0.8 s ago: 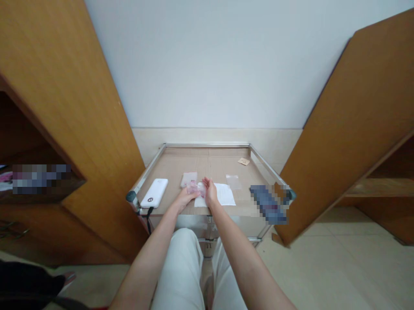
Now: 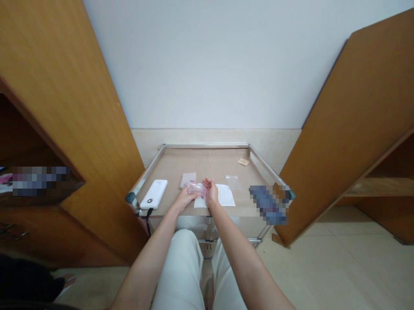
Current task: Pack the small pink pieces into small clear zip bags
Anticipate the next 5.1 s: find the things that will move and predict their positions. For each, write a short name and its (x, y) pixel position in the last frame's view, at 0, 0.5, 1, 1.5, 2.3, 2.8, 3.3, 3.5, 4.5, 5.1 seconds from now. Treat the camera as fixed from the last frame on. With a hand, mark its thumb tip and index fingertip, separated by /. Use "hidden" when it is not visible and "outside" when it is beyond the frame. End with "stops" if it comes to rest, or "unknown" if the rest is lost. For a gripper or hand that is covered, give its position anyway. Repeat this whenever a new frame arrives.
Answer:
bunch of small pink pieces: (197, 189) (197, 189) (199, 189) (201, 186) (203, 187) (203, 190) (204, 193) stops
left hand: (201, 194)/(198, 187) (201, 194)/(198, 187) (203, 193)/(198, 184) (205, 188)/(200, 179) (206, 192)/(202, 179) (203, 189)/(199, 181) (195, 190)/(194, 184) stops

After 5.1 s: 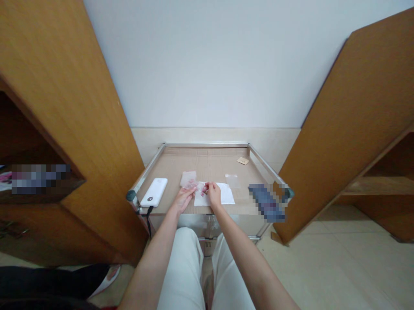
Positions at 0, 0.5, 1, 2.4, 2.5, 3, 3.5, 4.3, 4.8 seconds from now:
small clear zip bag: (195, 187) (197, 187) (198, 186) (200, 192) (200, 193) (200, 194) (200, 197) stops
left hand: (195, 188)/(194, 181) (196, 190)/(194, 180) (194, 187)/(195, 182) (199, 188)/(198, 188) (199, 186)/(199, 188) (198, 187)/(198, 190) (198, 188)/(198, 190) (201, 191)/(201, 193) (202, 192)/(202, 194)
right hand: (209, 183)/(206, 186) (204, 184)/(204, 187) (206, 182)/(206, 186) (209, 186)/(209, 192) (208, 187)/(209, 192) (208, 186)/(208, 193) (207, 187)/(208, 194) (205, 189)/(207, 196) (204, 191)/(203, 194)

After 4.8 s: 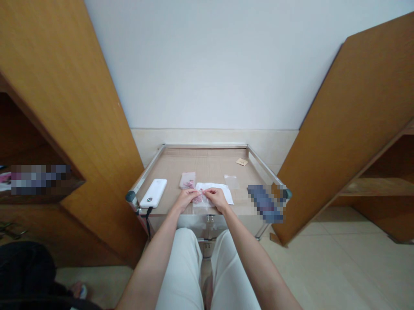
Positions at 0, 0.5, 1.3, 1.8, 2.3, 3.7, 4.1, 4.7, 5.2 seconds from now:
small clear zip bag: (201, 200) (200, 200) (200, 200) (200, 200) (200, 198) (204, 190) (222, 179) (230, 181) (229, 181)
left hand: (201, 193)/(201, 195) (202, 193)/(202, 194) (202, 194)/(202, 195) (200, 191)/(198, 192) (199, 189)/(198, 193) (195, 187)/(196, 189) stops
right hand: (204, 191)/(203, 195) (203, 193)/(202, 194) (203, 194)/(202, 196) (205, 191)/(205, 194) (206, 189)/(205, 193) (214, 182)/(211, 182) (225, 175)/(225, 170) (232, 178)/(230, 172) (235, 178)/(232, 173)

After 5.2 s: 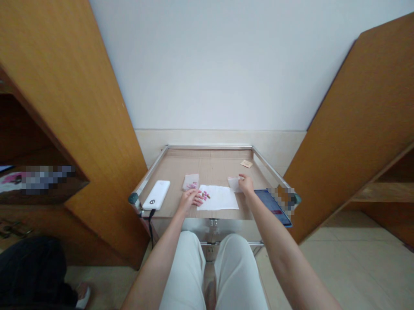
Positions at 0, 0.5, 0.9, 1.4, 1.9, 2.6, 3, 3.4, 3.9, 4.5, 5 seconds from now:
small clear zip bag: (191, 182) (191, 182) (191, 182) (194, 183) (193, 184) (191, 178) (196, 187) (198, 191) (197, 192) (198, 196) (198, 197)
left hand: (199, 191)/(201, 193) (199, 191)/(201, 192) (199, 192)/(200, 193) (197, 188)/(199, 180) (196, 185)/(198, 183) (181, 171)/(183, 171) (186, 184)/(189, 184) (194, 189)/(193, 187) (197, 191)/(194, 187) (199, 194)/(197, 191) (197, 195)/(198, 196)
right hand: (241, 181)/(238, 175) (231, 181)/(229, 177) (225, 188)/(223, 185) (226, 188)/(224, 186) (226, 189)/(223, 186) (227, 190)/(224, 186) (227, 190)/(224, 187) (226, 190)/(223, 187) (216, 185)/(214, 185) (201, 193)/(201, 196) (200, 193)/(200, 198)

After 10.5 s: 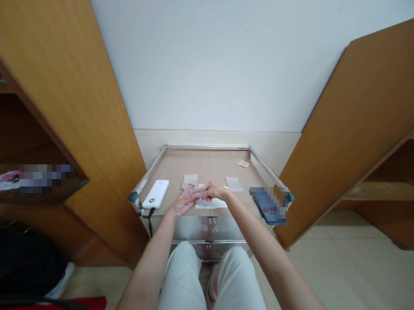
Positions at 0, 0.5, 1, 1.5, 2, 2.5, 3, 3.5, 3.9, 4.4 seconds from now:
small clear zip bag: (194, 193) (195, 192) (193, 190) (195, 190) (196, 190) (199, 190) (200, 190) (200, 190) stops
left hand: (195, 196)/(195, 186) (193, 194)/(192, 186) (192, 193)/(191, 185) (192, 193)/(191, 186) (195, 193)/(193, 185) (202, 193)/(198, 187) (203, 193)/(198, 187) stops
right hand: (197, 196)/(200, 199) (202, 189)/(204, 195) (212, 179)/(210, 179) (210, 181)/(207, 180) (212, 182)/(207, 181) (213, 182)/(208, 182) stops

